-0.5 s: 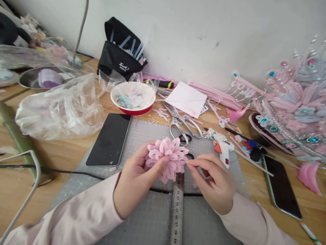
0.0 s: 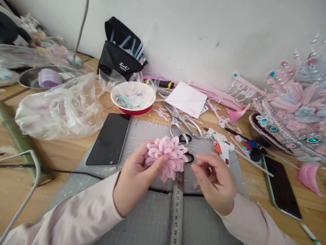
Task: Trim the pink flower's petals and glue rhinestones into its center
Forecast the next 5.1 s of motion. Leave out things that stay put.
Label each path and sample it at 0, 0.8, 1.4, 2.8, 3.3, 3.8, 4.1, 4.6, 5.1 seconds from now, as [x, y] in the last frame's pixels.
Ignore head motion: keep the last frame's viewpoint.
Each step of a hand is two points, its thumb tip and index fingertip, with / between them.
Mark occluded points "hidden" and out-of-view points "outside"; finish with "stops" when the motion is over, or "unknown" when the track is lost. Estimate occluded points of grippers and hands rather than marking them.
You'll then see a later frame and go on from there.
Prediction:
pink pipe-cleaner flower: [167, 158] [168, 159] [167, 158] [158, 136] [162, 148] [161, 160] [165, 167] [171, 171] [174, 163]
left hand: [168, 156]/[167, 149] [171, 158]/[169, 150] [172, 155]/[169, 149] [161, 145]/[153, 125] [164, 152]/[157, 138] [167, 157]/[160, 150] [171, 162]/[168, 152] [178, 172]/[169, 145] [176, 176]/[174, 144]
right hand: [194, 168]/[194, 158] [188, 163]/[185, 164] [190, 160]/[184, 160] [199, 166]/[198, 178] [189, 166]/[187, 173] [180, 174]/[186, 179] [181, 172]/[180, 173] [187, 174]/[176, 172] [182, 175]/[174, 173]

